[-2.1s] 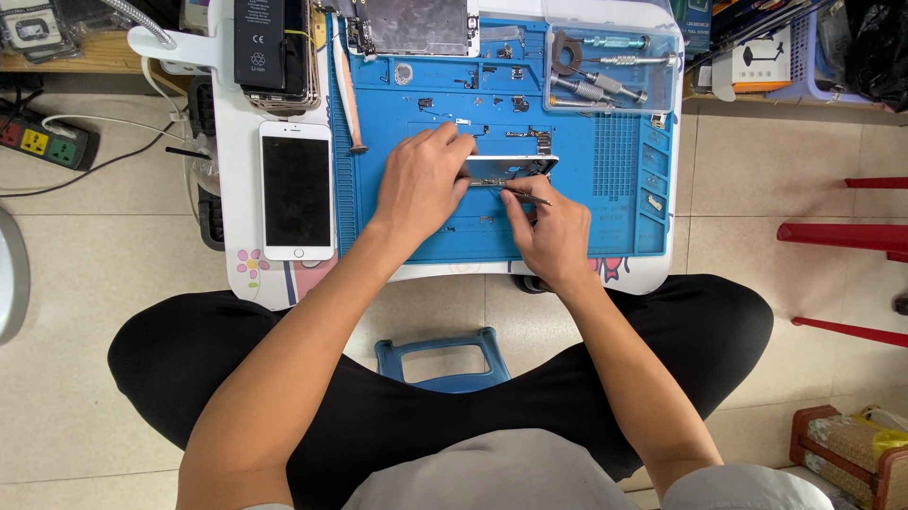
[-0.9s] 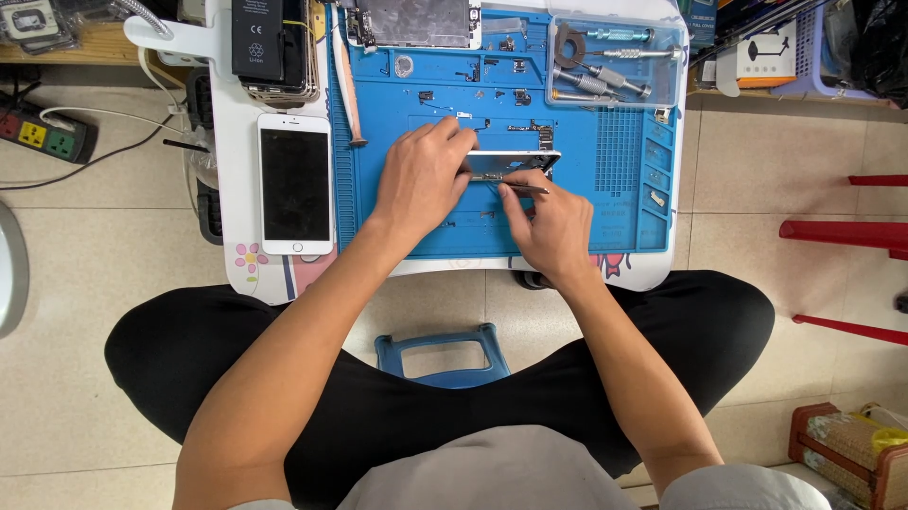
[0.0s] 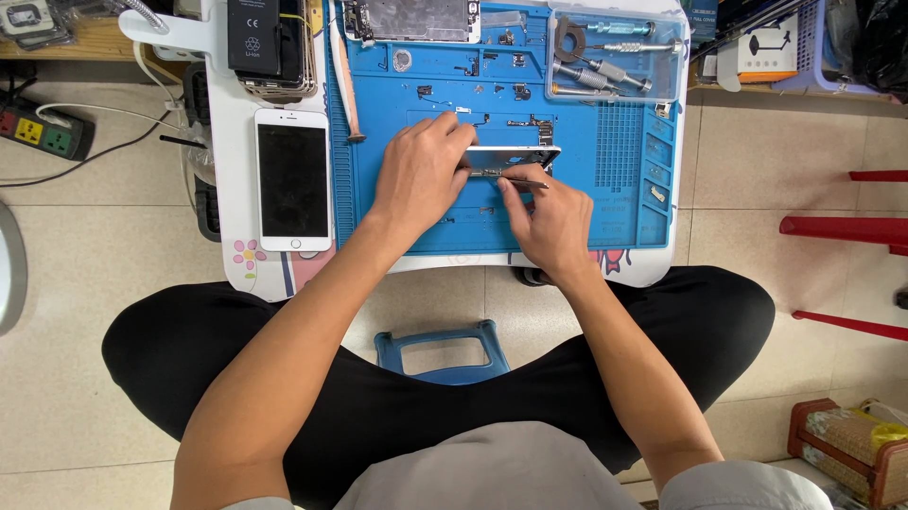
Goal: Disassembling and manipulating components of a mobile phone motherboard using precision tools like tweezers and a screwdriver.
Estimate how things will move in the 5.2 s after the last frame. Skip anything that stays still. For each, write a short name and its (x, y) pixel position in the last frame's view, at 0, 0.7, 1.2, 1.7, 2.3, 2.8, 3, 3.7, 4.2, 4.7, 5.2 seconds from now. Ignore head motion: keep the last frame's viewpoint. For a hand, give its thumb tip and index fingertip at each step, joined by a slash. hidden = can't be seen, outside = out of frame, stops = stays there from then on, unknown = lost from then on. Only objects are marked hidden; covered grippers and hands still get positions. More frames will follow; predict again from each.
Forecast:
metal tweezers: (519, 181) (519, 182) (519, 184) (521, 182) (521, 184) (575, 148) (591, 91) (537, 52) (537, 51) (539, 50) (645, 72)
right hand: (506, 178)/(505, 177) (504, 179)/(503, 178) (504, 182)/(504, 181) (508, 180)/(508, 179) (507, 183)/(506, 180) (539, 145)/(532, 147) (556, 90)/(547, 97) (514, 56)/(511, 61) (514, 54)/(509, 59) (515, 53)/(511, 55) (613, 56)/(604, 53)

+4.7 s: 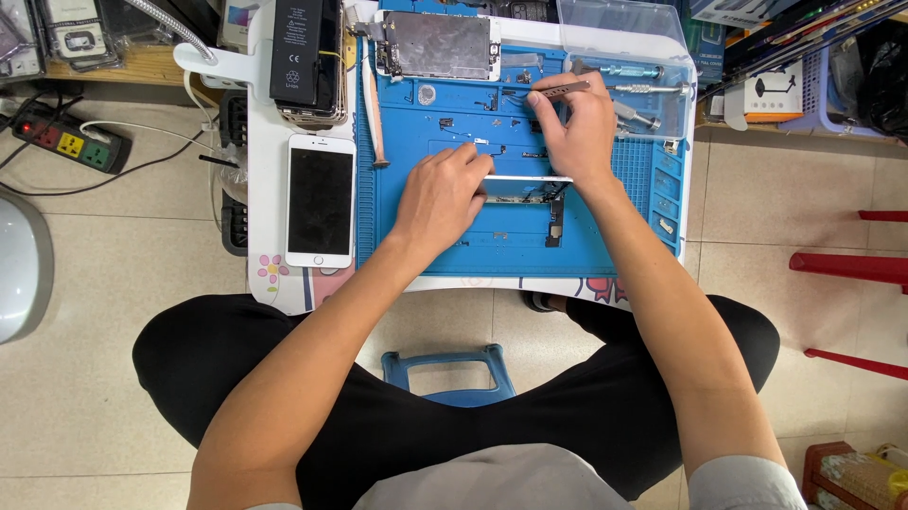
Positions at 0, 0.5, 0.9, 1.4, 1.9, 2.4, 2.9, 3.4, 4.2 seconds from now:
silver phone rear housing: (519, 188) (520, 189) (519, 190) (517, 190) (523, 164) (513, 161) (508, 203) (485, 201) (483, 193)
metal tweezers: (556, 91) (654, 115) (657, 186) (648, 217) (641, 235) (642, 223) stops
left hand: (479, 191)/(487, 173) (485, 196)/(484, 182) (485, 199)/(487, 184) (488, 195)/(483, 189) (499, 180)/(501, 183) (508, 204)/(516, 175) (475, 184)/(474, 166) (445, 197)/(440, 173) (443, 200)/(447, 182)
right hand: (533, 92)/(530, 94) (626, 100)/(617, 97) (627, 208)/(653, 169) (645, 217)/(641, 217) (646, 209)/(644, 205) (540, 186)/(552, 164) (545, 183)/(537, 176) (499, 237)/(499, 173) (504, 221)/(510, 199)

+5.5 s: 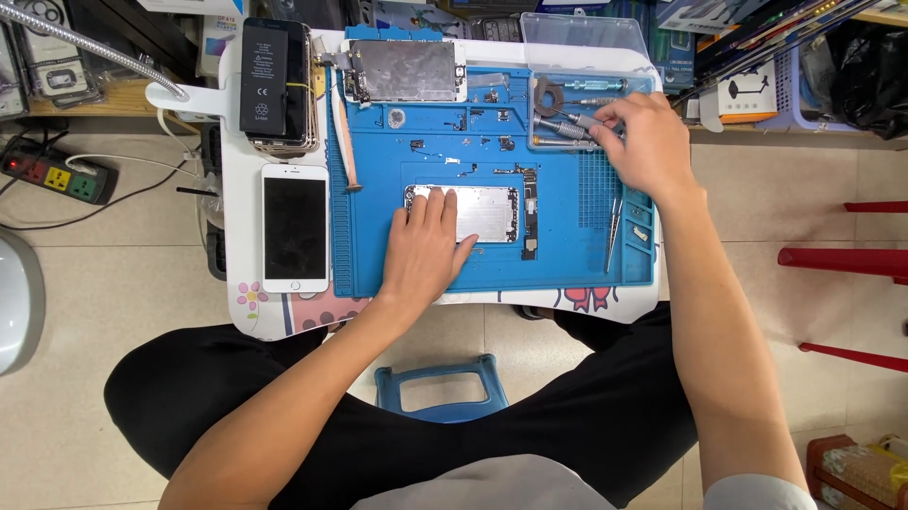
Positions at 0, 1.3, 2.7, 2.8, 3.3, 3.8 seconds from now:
thick silver precision screwdriver: (596, 126) (476, 165) (467, 174) (466, 174) (463, 174) (450, 180)
left hand: (477, 237)/(450, 191) (478, 244)/(456, 203) stops
right hand: (593, 128)/(597, 119) (466, 169)/(474, 161) (460, 185)/(464, 170) (460, 185)/(463, 172) (458, 181)/(453, 169) (447, 184)/(441, 166)

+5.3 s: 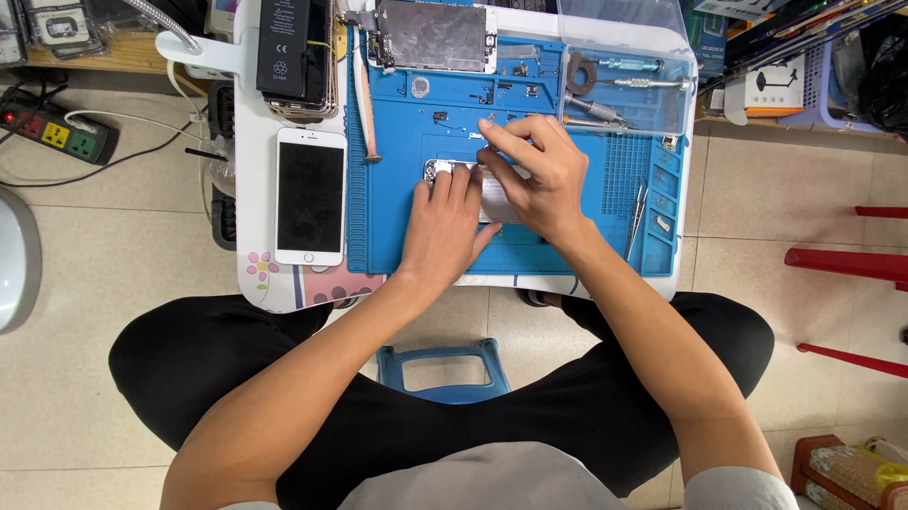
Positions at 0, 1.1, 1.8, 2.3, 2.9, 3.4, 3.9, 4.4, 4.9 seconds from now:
thick silver precision screwdriver: (488, 146) (484, 147) (486, 147) (480, 154) (483, 149) (490, 143) (490, 145) (496, 142) (640, 85)
right hand: (484, 144)/(480, 123) (486, 146)/(474, 124) (495, 143)/(477, 120) (481, 153)/(468, 137) (491, 146)/(468, 130) (488, 159)/(484, 112) (492, 160)/(488, 113) (496, 156)/(497, 108) (608, 74)/(641, 80)

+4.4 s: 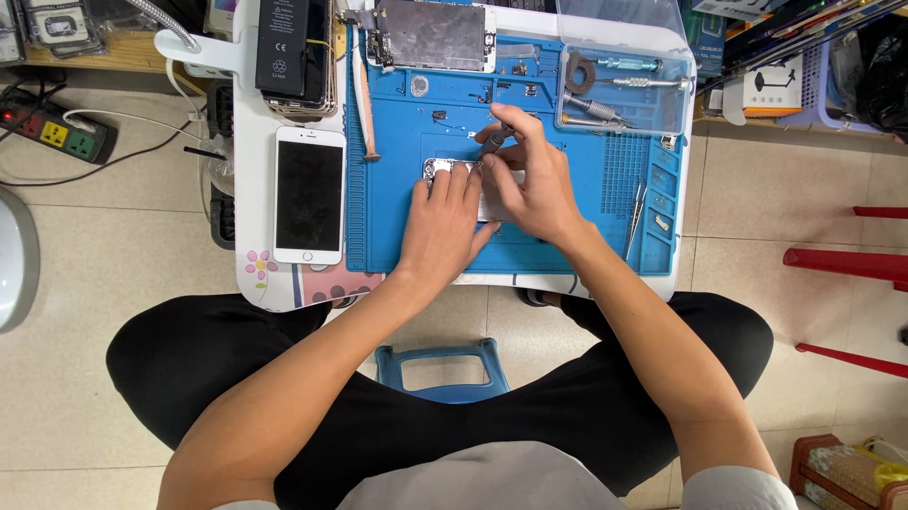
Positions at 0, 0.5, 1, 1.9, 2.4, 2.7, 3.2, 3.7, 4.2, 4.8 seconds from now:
metal tweezers: (634, 221) (634, 221) (634, 221) (634, 221) (636, 223) (637, 193) (557, 180) (526, 177) stops
thick silver precision screwdriver: (495, 140) (638, 84) (647, 99) (626, 107) stops
right hand: (495, 155)/(496, 106) (606, 73)/(640, 79) (623, 97)/(628, 89) (644, 99)/(646, 85) (637, 216)/(646, 220) (643, 177)/(657, 149) (534, 165)/(539, 150) (496, 168)/(499, 165) stops

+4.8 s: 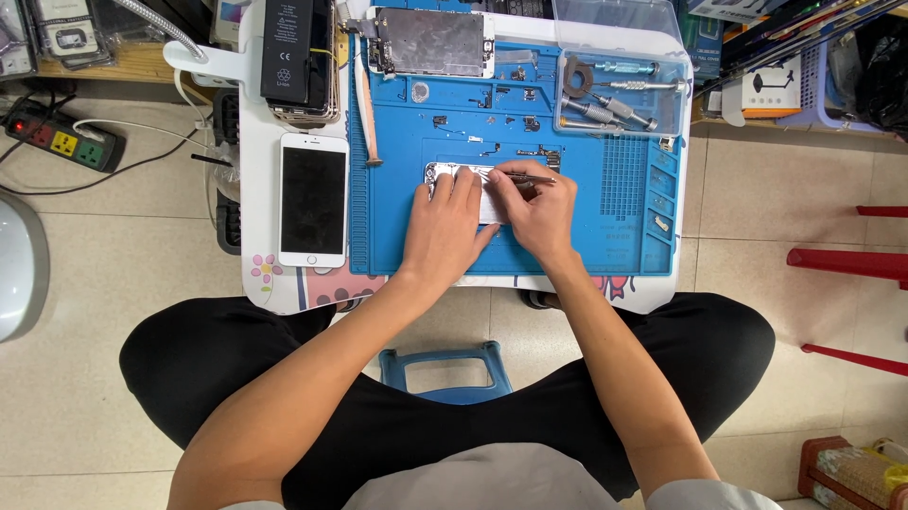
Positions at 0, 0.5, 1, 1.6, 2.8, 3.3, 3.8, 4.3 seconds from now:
metal tweezers: (522, 177) (625, 157) (630, 159) (616, 159) (521, 175) (529, 175) (644, 163) (638, 165)
right hand: (496, 168)/(494, 171) (602, 148)/(594, 150) (608, 153)/(604, 155) (587, 149)/(584, 151) (497, 168)/(495, 170) (502, 169)/(501, 171) (622, 152)/(616, 155) (617, 156)/(610, 157)

